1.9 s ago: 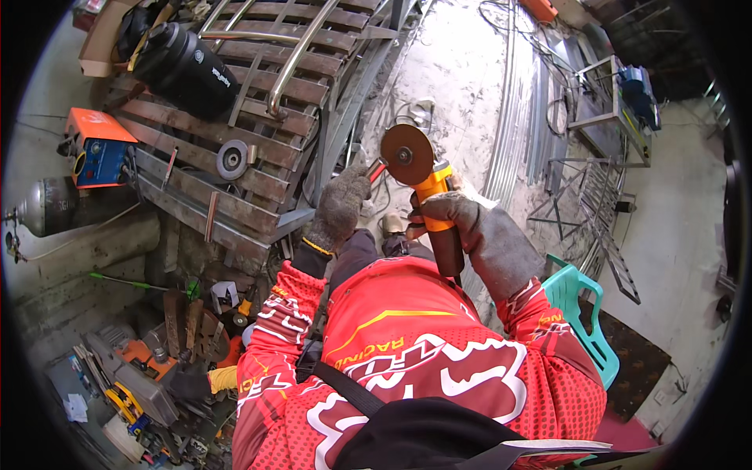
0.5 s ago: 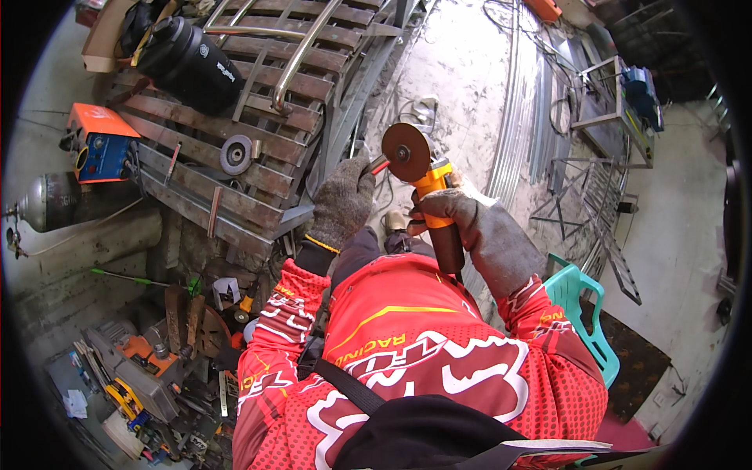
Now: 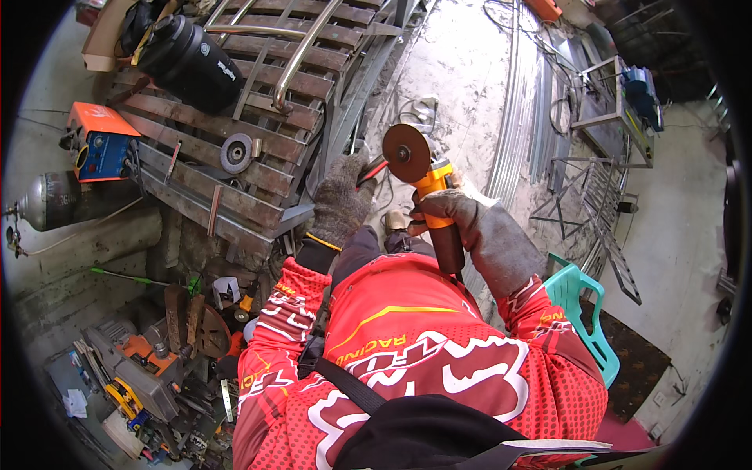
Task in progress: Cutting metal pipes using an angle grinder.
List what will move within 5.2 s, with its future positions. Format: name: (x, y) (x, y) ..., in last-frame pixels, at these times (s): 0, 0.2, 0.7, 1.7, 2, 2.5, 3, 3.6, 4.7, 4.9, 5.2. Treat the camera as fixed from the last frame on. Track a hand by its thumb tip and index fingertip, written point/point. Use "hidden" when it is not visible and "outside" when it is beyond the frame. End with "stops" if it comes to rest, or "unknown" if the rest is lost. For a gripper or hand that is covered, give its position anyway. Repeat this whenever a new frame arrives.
short steel pipe: (370, 172) (368, 174) (373, 169) (361, 179) (363, 178) (360, 178) (359, 175) (329, 165) (360, 190) (372, 191) (375, 192)
left hand: (370, 182)/(363, 165) (368, 183)/(362, 166) (368, 178)/(365, 164) (363, 185)/(359, 169) (364, 185)/(360, 169) (363, 185)/(358, 169) (360, 179)/(356, 165) (319, 155)/(316, 144) (352, 182)/(372, 188) (364, 183)/(380, 191) (378, 193)/(381, 195)
right hand: (423, 207)/(420, 181) (423, 207)/(420, 179) (422, 207)/(418, 180) (425, 186)/(430, 154) (426, 191)/(424, 162) (414, 215)/(424, 165) (417, 190)/(420, 164) (419, 213)/(429, 170) (421, 216)/(421, 188) (421, 214)/(421, 186) (416, 208)/(415, 205)

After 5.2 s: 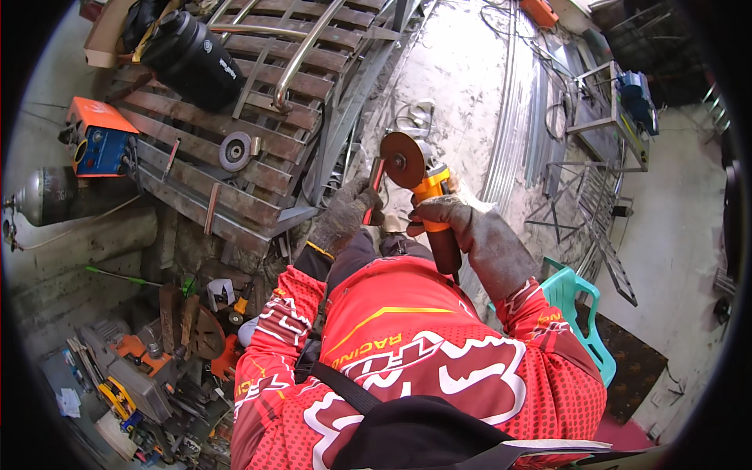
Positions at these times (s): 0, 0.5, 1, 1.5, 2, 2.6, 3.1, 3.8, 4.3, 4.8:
short steel pipe: (372, 190) (380, 184) (402, 171) (401, 172) (397, 173) (393, 188) (394, 184) (389, 181) (389, 175) (376, 173)
left hand: (376, 191)/(379, 194) (384, 198)/(376, 193) (395, 179)/(397, 183) (402, 183)/(403, 183) (405, 185)/(395, 182) (384, 179)/(402, 183) (398, 184)/(396, 183) (381, 179)/(386, 192) (390, 184)/(386, 179) (374, 184)/(368, 169)
right hand: (414, 206)/(413, 204) (420, 210)/(418, 188) (420, 193)/(417, 189) (412, 198)/(408, 194) (411, 198)/(408, 195) (408, 198)/(405, 195) (408, 199)/(406, 196) stops

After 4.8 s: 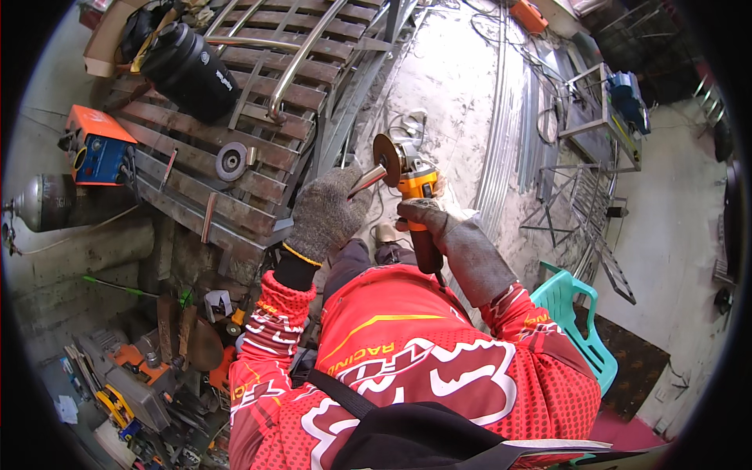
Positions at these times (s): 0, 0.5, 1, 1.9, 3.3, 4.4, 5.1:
left hand: (364, 193)/(358, 178) (364, 198)/(357, 189) (356, 188)/(352, 176) (348, 183)/(346, 174) (351, 189)/(353, 188) (347, 186)/(346, 169) (349, 190)/(350, 172)

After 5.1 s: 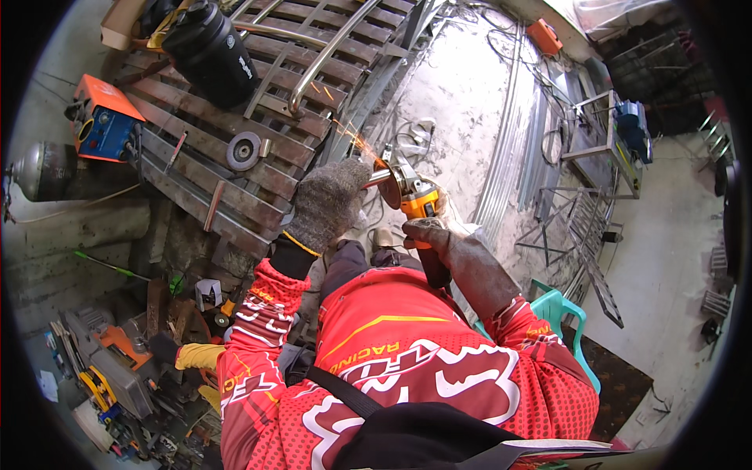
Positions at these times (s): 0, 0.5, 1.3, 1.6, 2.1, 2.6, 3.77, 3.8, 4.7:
right hand: (400, 228)/(403, 225) (401, 232)/(407, 223) (401, 227)/(412, 203) (401, 223)/(414, 190) (400, 225)/(416, 186) (401, 227)/(420, 182) (401, 227)/(417, 181) (402, 227)/(417, 181) (407, 229)/(420, 188)

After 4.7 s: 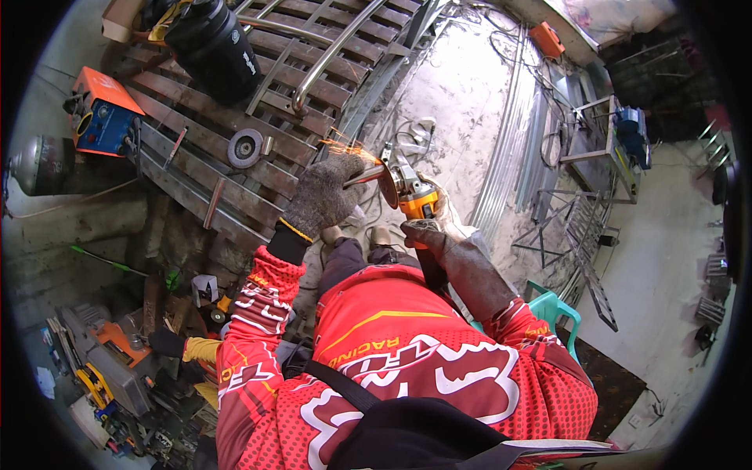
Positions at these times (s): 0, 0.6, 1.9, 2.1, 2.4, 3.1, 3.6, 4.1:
short steel pipe: (364, 176) (364, 174) (362, 174) (359, 171) (349, 165) (357, 174) (351, 180) (300, 161)
left hand: (359, 189)/(360, 166) (357, 187)/(358, 166) (360, 184)/(357, 166) (359, 180)/(355, 163) (348, 175)/(347, 157) (351, 184)/(353, 176) (352, 187)/(349, 170) (297, 159)/(284, 142)
right hand: (406, 231)/(420, 190) (407, 231)/(418, 194) (403, 223)/(420, 179) (401, 220)/(420, 180) (402, 226)/(417, 195) (404, 221)/(422, 180) (399, 228)/(415, 183) (405, 223)/(411, 213)

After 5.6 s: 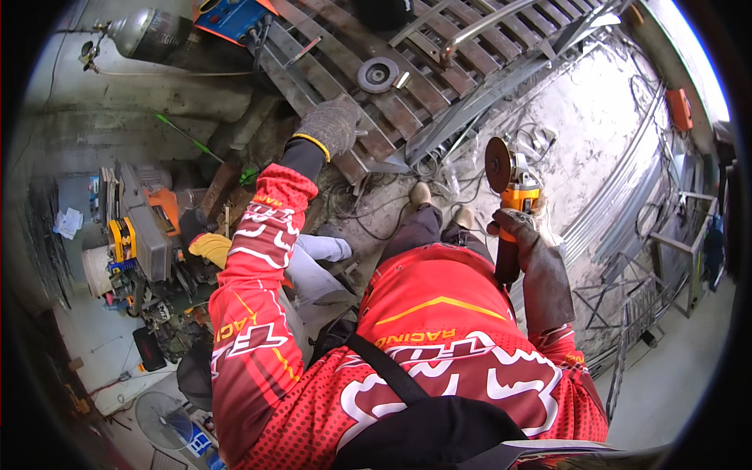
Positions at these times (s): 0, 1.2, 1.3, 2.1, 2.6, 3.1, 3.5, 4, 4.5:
orange angle grinder: (518, 204) (536, 199) (536, 194) (522, 206) (521, 203) (522, 200) (521, 197) (531, 184) (525, 118)
short steel pipe: (360, 133) hidden hidden hidden hidden hidden (355, 108) (346, 110) (346, 110)
left hand: (349, 134)/(348, 126) (357, 144)/(342, 132) (355, 140)/(340, 135) (349, 125)/(350, 110) (357, 127)/(357, 103) (363, 123)/(358, 94) (358, 115)/(354, 79) (337, 112)/(339, 97) (508, 196)/(516, 194)
right hand: (497, 215)/(501, 208) (516, 213)/(524, 203) (516, 210)/(524, 200) (500, 220)/(505, 211) (503, 217)/(510, 204) (503, 212)/(505, 207) (501, 212)/(507, 204) (516, 190)/(521, 179) (554, 110)/(514, 93)

